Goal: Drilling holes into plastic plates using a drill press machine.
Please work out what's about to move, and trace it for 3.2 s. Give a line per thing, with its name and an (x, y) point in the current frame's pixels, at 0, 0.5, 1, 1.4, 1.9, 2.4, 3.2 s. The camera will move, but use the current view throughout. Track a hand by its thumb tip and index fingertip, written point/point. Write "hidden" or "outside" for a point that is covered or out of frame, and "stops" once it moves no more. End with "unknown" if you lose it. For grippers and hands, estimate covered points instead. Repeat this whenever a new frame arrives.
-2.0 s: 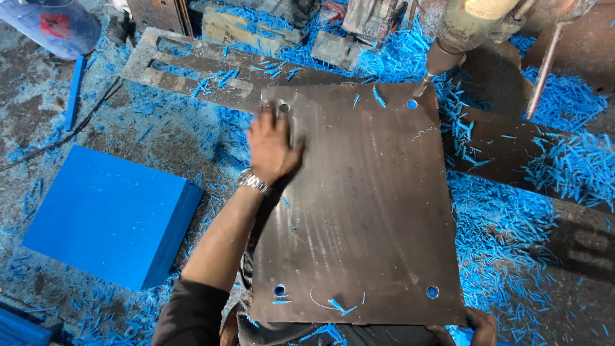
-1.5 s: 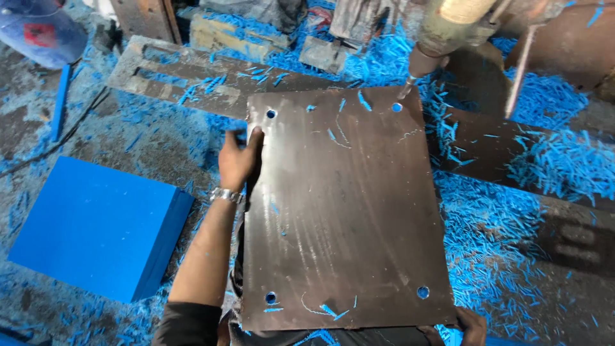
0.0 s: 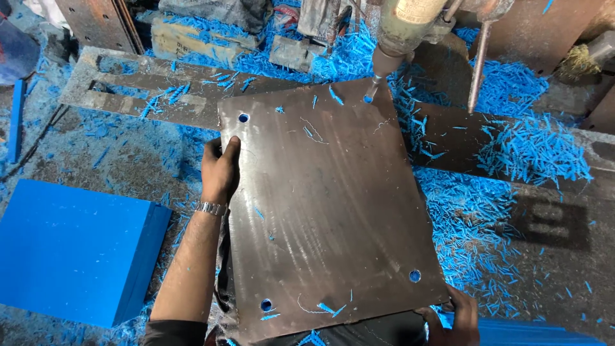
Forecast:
brown metal template plate with corner holes: (327, 207) (332, 204) (331, 206) (332, 194) (343, 185) (331, 200) (331, 211)
left hand: (235, 140)/(223, 144) (236, 144)/(229, 151) (237, 146)/(227, 151) (241, 182)/(222, 170) (284, 338)/(278, 308) (278, 343)/(274, 303) (319, 96)/(298, 82)
right hand: (415, 308)/(444, 288) (435, 301)/(445, 277) (431, 318)/(445, 287) (437, 316)/(457, 289) (444, 305)/(470, 287) (430, 311)/(458, 288) (425, 319)/(453, 295)

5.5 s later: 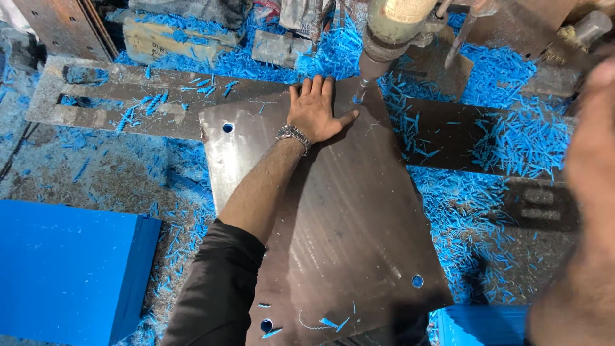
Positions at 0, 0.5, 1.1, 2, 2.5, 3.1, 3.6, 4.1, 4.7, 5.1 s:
drill press feed handle: (461, 34) (503, 70) (496, 73) (486, 74) (485, 72) (482, 75) (478, 76) (477, 73) (467, 71) (465, 67)

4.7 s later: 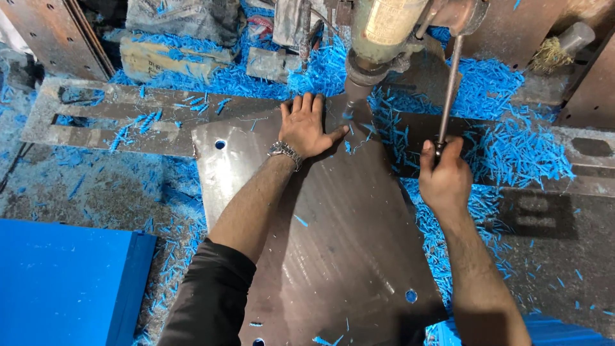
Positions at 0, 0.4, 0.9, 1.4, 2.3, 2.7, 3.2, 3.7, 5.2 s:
drill press feed handle: (450, 91) (449, 87) (445, 87) (443, 81) (441, 74) (442, 71) (441, 66) (440, 63) (440, 49)
right hand: (426, 146)/(443, 140) (423, 140)/(438, 137) (417, 134)/(435, 132) (415, 124)/(436, 119) (410, 109)/(435, 105) (410, 103)/(434, 101) (410, 92)/(436, 88) (412, 82)/(439, 75) (406, 59)/(431, 39)

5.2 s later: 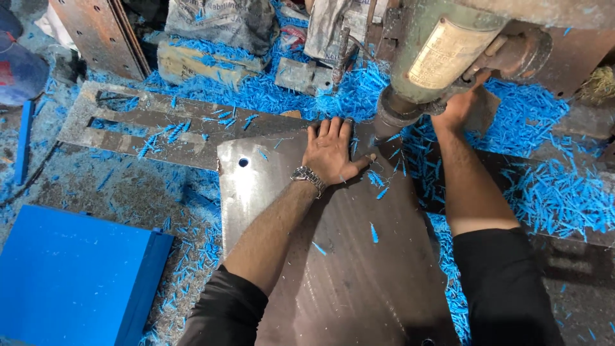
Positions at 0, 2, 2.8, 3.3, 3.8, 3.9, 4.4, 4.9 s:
brown metal template plate with corner holes: (332, 248) (327, 256) (323, 274) (325, 272) (328, 259) (332, 256) (358, 290) (352, 296)
drill press feed handle: (480, 75) (506, 113) stops
left hand: (368, 158)/(347, 125) (373, 166)/(347, 129) (408, 213)/(386, 184) (313, 184)/(299, 171) (236, 176)/(215, 177) (225, 193)/(203, 198) (236, 330)/(207, 340) (227, 304)/(215, 294)
right hand: (443, 83)/(472, 64) (594, 92)/(588, 95) (491, 288)/(487, 286) outside (453, 334)/(458, 308) (468, 301)/(480, 284) (476, 271)/(483, 275) (478, 293)/(479, 302)

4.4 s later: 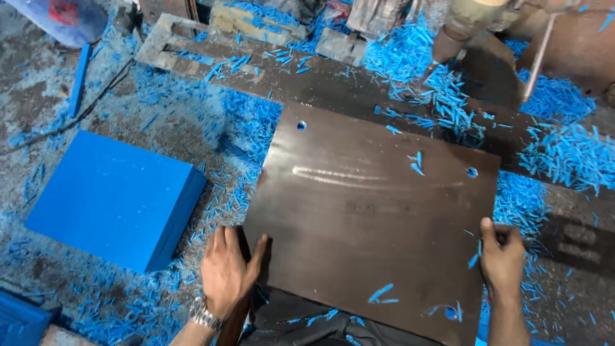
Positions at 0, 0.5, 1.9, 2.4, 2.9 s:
brown metal template plate with corner holes: (373, 221) (367, 225) outside outside (601, 237)
left hand: (262, 233)/(236, 239) (258, 209)/(247, 202) (558, 242)/(526, 243) (496, 225)/(484, 221) (266, 185)/(266, 181)
right hand: (484, 223)/(490, 231) (483, 241)/(483, 254) unknown

